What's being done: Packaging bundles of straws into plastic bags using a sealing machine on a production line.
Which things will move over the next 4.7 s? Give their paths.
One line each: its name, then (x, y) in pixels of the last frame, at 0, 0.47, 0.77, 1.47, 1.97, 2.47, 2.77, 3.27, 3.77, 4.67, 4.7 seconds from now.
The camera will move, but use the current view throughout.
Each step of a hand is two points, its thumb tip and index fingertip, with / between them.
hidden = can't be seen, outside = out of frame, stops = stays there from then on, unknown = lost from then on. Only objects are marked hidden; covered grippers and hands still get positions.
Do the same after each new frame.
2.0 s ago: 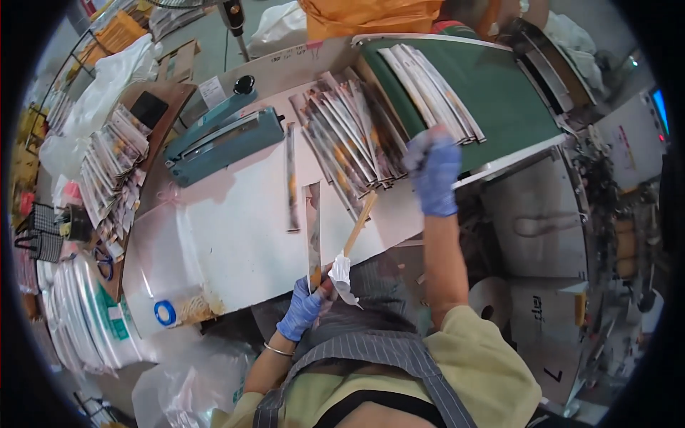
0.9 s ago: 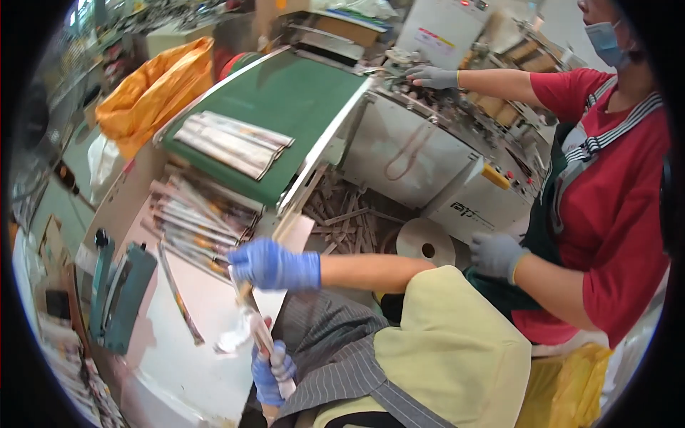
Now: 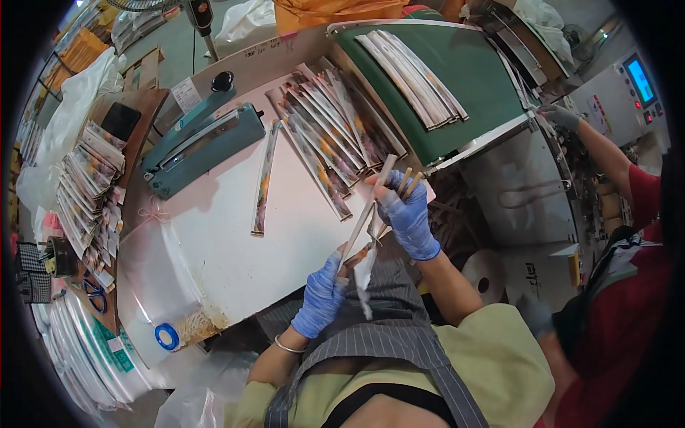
torn paper chopstick wrapper: (360, 230) (361, 231) (364, 221) outside hidden hidden hidden hidden hidden hidden hidden
bare wooden chopsticks: (394, 203) (406, 199) (402, 199) (460, 132) (444, 110) (378, 133) (363, 160) (389, 184) (456, 89) (456, 83) (467, 77)
small batch of wrapped chopsticks: (414, 78) (414, 78) (414, 78) (414, 78) (399, 78) (326, 128) hidden hidden hidden hidden hidden
handful of long paper chopstick sleeves: hidden (469, 69) (469, 69) (469, 69) (469, 69) (469, 69) (469, 69) (469, 69) (469, 69) (422, 67) (427, 69)
left hand: (347, 271)/(345, 242) (340, 274)/(341, 246) (333, 271)/(334, 239) outside (281, 157)/(263, 137) (296, 134)/(273, 125) (100, 156)/(95, 157) (54, 169)/(45, 171) (290, 181)/(270, 159) (437, 74)/(423, 46) (441, 75)/(429, 47)
right hand: (377, 186)/(369, 179) (398, 172)/(380, 169) (397, 171)/(390, 179) (444, 122)/(443, 112) (412, 72)/(412, 68) (357, 121)/(354, 116) (344, 153)/(335, 148) (371, 165)/(365, 160) (452, 88)/(455, 89) (435, 61)/(443, 71) (450, 60)/(459, 69)

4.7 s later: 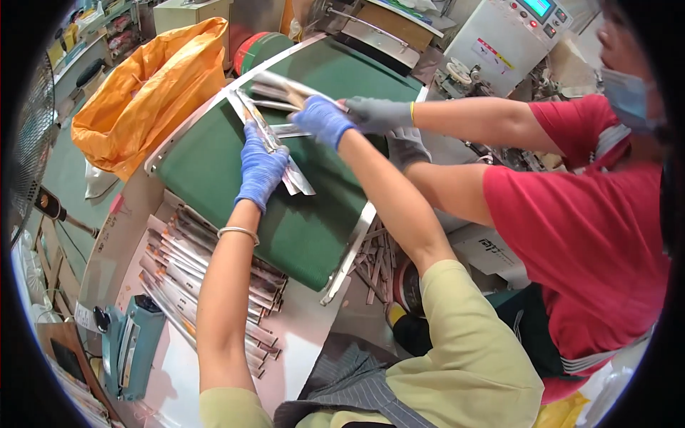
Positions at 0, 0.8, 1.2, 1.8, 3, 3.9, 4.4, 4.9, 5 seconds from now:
bare wooden chopsticks: (321, 125) (340, 138) (338, 168) (388, 124) (336, 190) (384, 266) (370, 272) (379, 158) (378, 156)
handful of long paper chopstick sleeves: (271, 142) (258, 143) (258, 140) (261, 145) (255, 140) (323, 221) (312, 222) (307, 222) (303, 220)
left hand: (287, 149)/(260, 119) (280, 144)/(271, 131) (284, 130)/(270, 129) (271, 142)/(260, 129) (268, 135)/(254, 132) (298, 204)/(296, 183) (326, 212)/(289, 181) (318, 219)/(281, 186) (317, 219)/(279, 185)
right hand: (291, 118)/(307, 119) (314, 135)/(329, 124) (291, 153)/(305, 155) (363, 84)/(353, 82) (287, 154)/(293, 162) (368, 225)/(366, 232) (344, 264)/(346, 261) (370, 157)/(367, 148) (371, 157)/(367, 147)

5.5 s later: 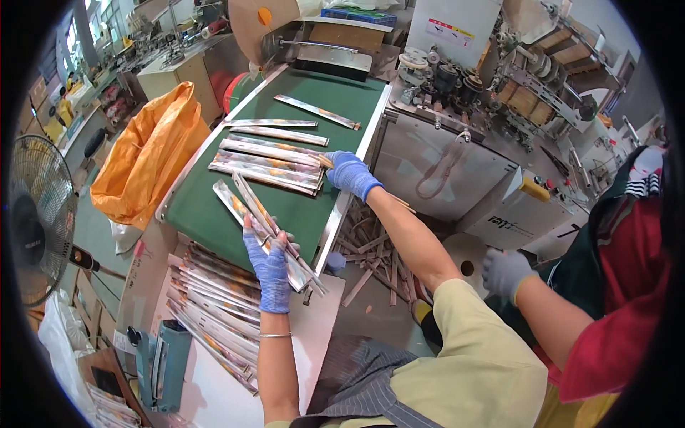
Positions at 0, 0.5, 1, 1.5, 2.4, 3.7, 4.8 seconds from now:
bare wooden chopsticks: (362, 182) (351, 223) (320, 258) (315, 307) (333, 289) (296, 314) (413, 240)
handful of long paper chopstick sleeves: (268, 233) (270, 231) (291, 319) (279, 338) (309, 308) (263, 329) (343, 328)
left hand: (287, 234)/(253, 213) (302, 246)/(282, 231) (316, 343)/(322, 330) (293, 352)/(303, 346) (302, 349)/(296, 347) (314, 350)/(316, 358) (357, 367)/(358, 350)
right hand: (331, 169)/(326, 160) (307, 194)/(313, 197) (284, 233)/(293, 233) (291, 312)/(290, 313) (307, 258)/(307, 264) (309, 338)/(304, 334) (432, 194)/(426, 194)

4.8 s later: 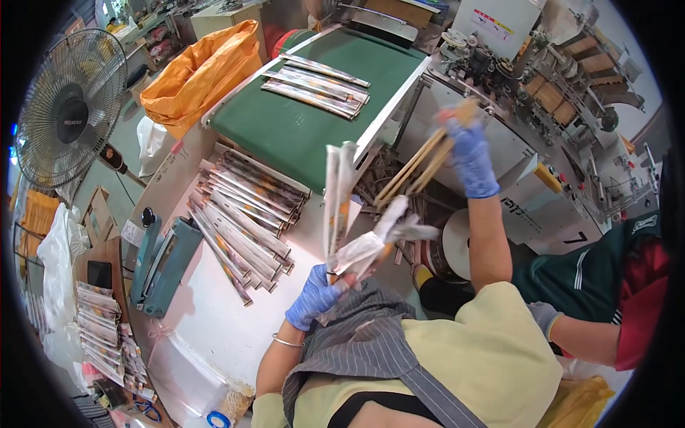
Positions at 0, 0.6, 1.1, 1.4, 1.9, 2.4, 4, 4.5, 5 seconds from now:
bare wooden chopsticks: (426, 157) (454, 182) (428, 163) (437, 171) (477, 156) (414, 192) (587, 93) hidden hidden
handful of long paper chopstick sleeves: (351, 233) (376, 226) (378, 220) (381, 205) (377, 235) (369, 244) (256, 113) (377, 81) (178, 56)
left hand: (356, 275)/(360, 262) (378, 275)/(378, 247) (369, 250)/(371, 243) (385, 249)/(382, 243) (371, 266)/(373, 255) (380, 259)/(385, 251) (290, 148)/(282, 153) (430, 50)/(414, 61) (198, 42)/(187, 49)
right hand: (445, 120)/(441, 122) (426, 153)/(435, 158) (417, 163)/(425, 162) (416, 172)/(416, 178) (486, 121)/(482, 124) (387, 216)/(387, 202) (596, 84)/(590, 88) (585, 11)/(581, 8) (616, 46)/(612, 39)

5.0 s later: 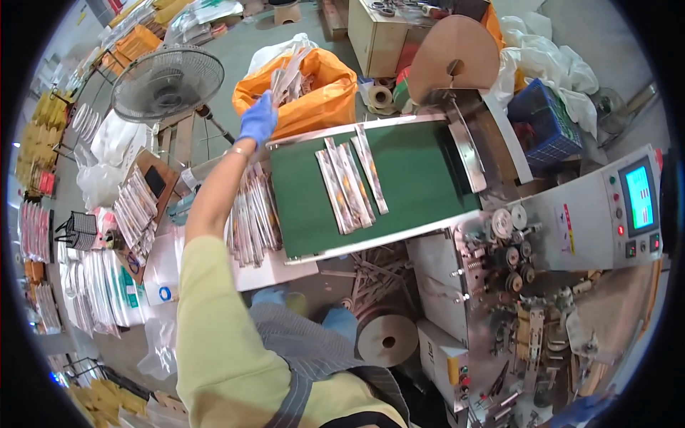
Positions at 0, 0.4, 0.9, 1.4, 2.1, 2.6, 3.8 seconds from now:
large bundle of wrapped chopsticks: (252, 214) (252, 214) (252, 214) (252, 214) (270, 221) (237, 241) (224, 297)
handful of long paper chopstick sleeves: (287, 80) (304, 86) (284, 102) stops
small batch of wrapped chopsticks: (350, 182) (350, 182) (359, 179) (270, 198) hidden hidden hidden
left hand: (287, 106)/(281, 100) (301, 106)/(303, 88) (269, 239)/(268, 227) (137, 202)/(128, 201) (268, 208)/(267, 200) (239, 254)/(233, 228) (185, 267)/(182, 265)

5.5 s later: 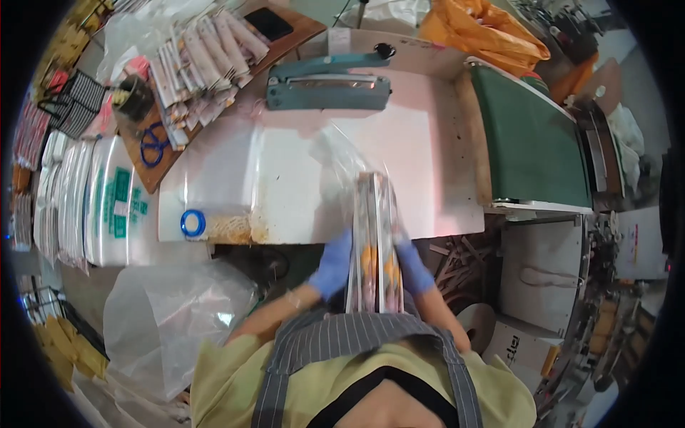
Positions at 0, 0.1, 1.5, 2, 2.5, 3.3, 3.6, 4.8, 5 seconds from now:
large bundle of wrapped chopsticks: (375, 251) (382, 256) (358, 144) (386, 142) hidden hidden hidden hidden hidden
clear plastic bag: (359, 193) (380, 220) (355, 136) (378, 140) hidden hidden hidden hidden hidden
left hand: (356, 249)/(359, 238) (358, 279)/(363, 272) (345, 115)/(342, 115) (376, 116)/(375, 95) (440, 134)/(446, 113) (589, 309)/(599, 295) (596, 309)/(598, 299) (583, 324)/(585, 322) (583, 330)/(585, 325)
right hand: (388, 239)/(378, 232) (392, 267)/(386, 256) (382, 47)/(381, 46) (378, 64)/(376, 60) (586, 254)/(590, 248) (576, 350)/(579, 353) (577, 361)/(574, 361) unknown

